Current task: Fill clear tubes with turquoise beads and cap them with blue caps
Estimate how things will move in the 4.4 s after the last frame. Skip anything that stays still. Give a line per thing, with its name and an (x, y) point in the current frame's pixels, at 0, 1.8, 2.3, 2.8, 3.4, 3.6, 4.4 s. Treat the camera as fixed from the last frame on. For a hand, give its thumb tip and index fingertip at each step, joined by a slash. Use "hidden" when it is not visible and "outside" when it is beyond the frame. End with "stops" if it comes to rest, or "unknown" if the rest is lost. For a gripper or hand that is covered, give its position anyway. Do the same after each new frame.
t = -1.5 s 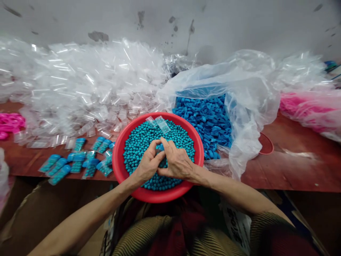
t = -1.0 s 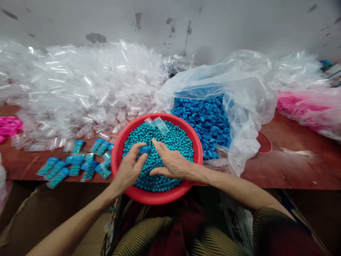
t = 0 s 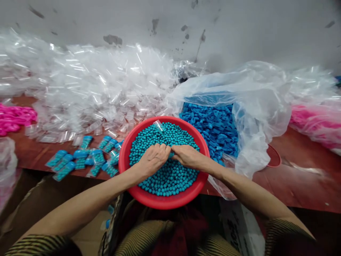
left hand: (164, 152)/(165, 153) (148, 147)/(147, 142) (159, 153)/(164, 147) (161, 163)/(164, 153) (160, 170)/(164, 162) stops
right hand: (172, 157)/(174, 157) (174, 152)/(166, 155) (176, 163)/(167, 158) (175, 155)/(163, 149) (173, 157)/(164, 153) (170, 148)/(168, 139) (174, 147)/(171, 148)

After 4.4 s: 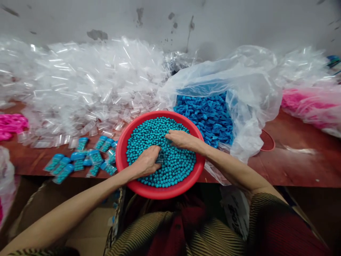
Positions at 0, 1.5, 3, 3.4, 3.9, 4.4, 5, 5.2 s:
handful of blue caps: hidden hidden hidden hidden hidden (200, 119) (207, 116) (180, 132)
left hand: (158, 163)/(161, 156) (156, 157)/(156, 142) (171, 152)/(165, 133) (164, 155)/(159, 137) (157, 152)/(153, 145) (158, 152)/(155, 146) (158, 149)/(157, 146) (157, 149)/(158, 146)
right hand: (170, 141)/(167, 142) (169, 157)/(168, 161) (171, 126)/(167, 128) (156, 140)/(153, 139) (204, 139)/(204, 128) (196, 120)/(192, 116) (199, 111)/(201, 110) (181, 128)/(179, 119)

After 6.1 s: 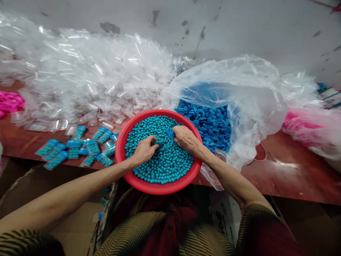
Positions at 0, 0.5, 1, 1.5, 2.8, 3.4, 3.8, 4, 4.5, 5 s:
clear bead tube: (159, 144) (157, 144) (157, 149) (158, 150) (160, 144) (157, 136) (91, 140) (88, 145) stops
clear bead tube: hidden hidden hidden hidden hidden hidden (159, 143) (159, 143) (161, 147) (159, 150)
blue cap: (170, 133) (158, 138) (159, 142) (160, 145) (162, 138) (157, 129) (115, 135) (93, 138) stops
left hand: (158, 145)/(157, 142) (156, 141)/(155, 139) (162, 147)/(157, 142) (163, 150)/(162, 136) (165, 145)/(164, 132) (165, 130)/(163, 126) (102, 132)/(98, 123) (138, 144)/(139, 140) (161, 147)/(162, 146) (162, 145)/(159, 144)
right hand: (175, 135)/(174, 135) (167, 140)/(158, 137) (162, 146)/(158, 143) (165, 146)/(164, 149) (158, 157)/(158, 134) (150, 148)/(154, 122) (173, 144)/(171, 143) (169, 152)/(168, 148) (165, 152)/(162, 148) (168, 133)/(172, 133)

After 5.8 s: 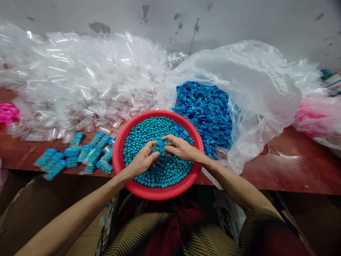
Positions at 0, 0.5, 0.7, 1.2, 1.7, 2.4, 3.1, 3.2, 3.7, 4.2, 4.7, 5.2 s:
clear bead tube: (158, 150) (157, 151) (157, 151) (158, 153) (157, 150) (128, 148) (96, 156) stops
clear bead tube: hidden hidden hidden hidden hidden (157, 145) (154, 143) (155, 143) (160, 147) (162, 148) (161, 151) (162, 151)
blue cap: (161, 144) (160, 145) (159, 145) (159, 148) (158, 145) (131, 144) hidden hidden hidden hidden hidden hidden
left hand: (162, 154)/(160, 145) (162, 152)/(161, 139) (162, 151)/(161, 140) (163, 153)/(161, 145) (165, 153)/(162, 141) (134, 147)/(131, 139) (156, 147)/(154, 141) (156, 147)/(154, 141) (161, 152)/(161, 147) (161, 150)/(160, 147) (165, 149)/(162, 148) (167, 150)/(166, 138)
right hand: (165, 149)/(159, 144) (165, 147)/(165, 151) (164, 148)/(164, 152) (167, 147)/(164, 137) (154, 168)/(157, 139) (164, 153)/(161, 142) (173, 140)/(171, 140) (173, 139)/(173, 141) (170, 149)/(169, 146) (172, 148)/(171, 145) (168, 151)/(164, 148) (169, 148)/(168, 151)

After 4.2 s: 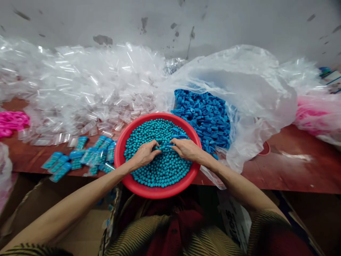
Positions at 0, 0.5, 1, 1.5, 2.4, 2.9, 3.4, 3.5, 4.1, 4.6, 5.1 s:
clear bead tube: (161, 149) (160, 152) (161, 151) (164, 153) (160, 151) (162, 156) (98, 150) (99, 151) (102, 157) stops
blue cap: (169, 145) (162, 146) (162, 146) (166, 148) (161, 145) (161, 151) hidden hidden hidden hidden hidden
blue cap: hidden hidden hidden hidden hidden hidden (175, 140) (174, 141) (171, 141) (167, 142) (161, 138)
left hand: (160, 151)/(160, 149) (164, 149)/(162, 149) (166, 150)/(165, 139) (168, 156)/(169, 142) (166, 152)/(164, 139) (168, 150)/(165, 149) (108, 147)/(105, 139) (113, 145)/(111, 137) (161, 145)/(161, 141) (159, 142)/(159, 143) (165, 144)/(161, 136)
right hand: (172, 148)/(170, 146) (168, 151)/(163, 149) (168, 148)/(167, 151) (171, 150)/(171, 153) (158, 168)/(158, 141) (157, 169)/(158, 146) (173, 131)/(176, 128) (175, 131)/(177, 131) (168, 142)/(168, 142) (169, 141)/(166, 143) (165, 140)/(165, 143)

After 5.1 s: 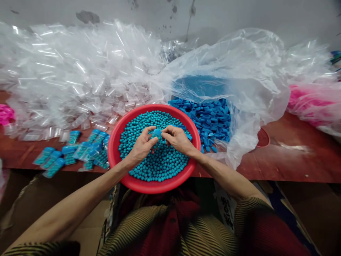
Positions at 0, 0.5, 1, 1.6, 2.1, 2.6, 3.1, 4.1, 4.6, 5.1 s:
clear bead tube: (156, 139) (155, 143) (157, 145) (157, 152) (157, 145) (155, 151) (64, 154) hidden hidden hidden
blue cap: (157, 132) (156, 138) (158, 139) (156, 146) (159, 139) (157, 146) (64, 150) hidden hidden hidden
bunch of capped bead tubes: (72, 154) (72, 154) (72, 154) (72, 154) (72, 154) (72, 154) (72, 154) (62, 197) (70, 204) (70, 204)
capped tube of turquoise beads: hidden hidden hidden hidden hidden hidden (45, 160) (45, 160) (58, 168) hidden
pair of capped bead tubes: hidden hidden hidden hidden hidden hidden hidden (91, 140) (78, 160) hidden
left hand: (161, 138)/(157, 130) (161, 139)/(157, 134) (161, 144)/(159, 134) (164, 147)/(161, 148) (162, 147)/(159, 132) (164, 154)/(161, 142) (73, 153)/(66, 143) (46, 176)/(53, 173) (59, 172)/(59, 164) (80, 145)/(79, 137)
right hand: (161, 134)/(161, 137) (164, 142)/(161, 142) (154, 157)/(153, 138) (154, 167)/(152, 140) (153, 161)/(158, 126) (152, 165)/(152, 137) (110, 169)/(97, 145) (63, 174)/(63, 174) (70, 172)/(71, 167) (69, 167)/(70, 166)

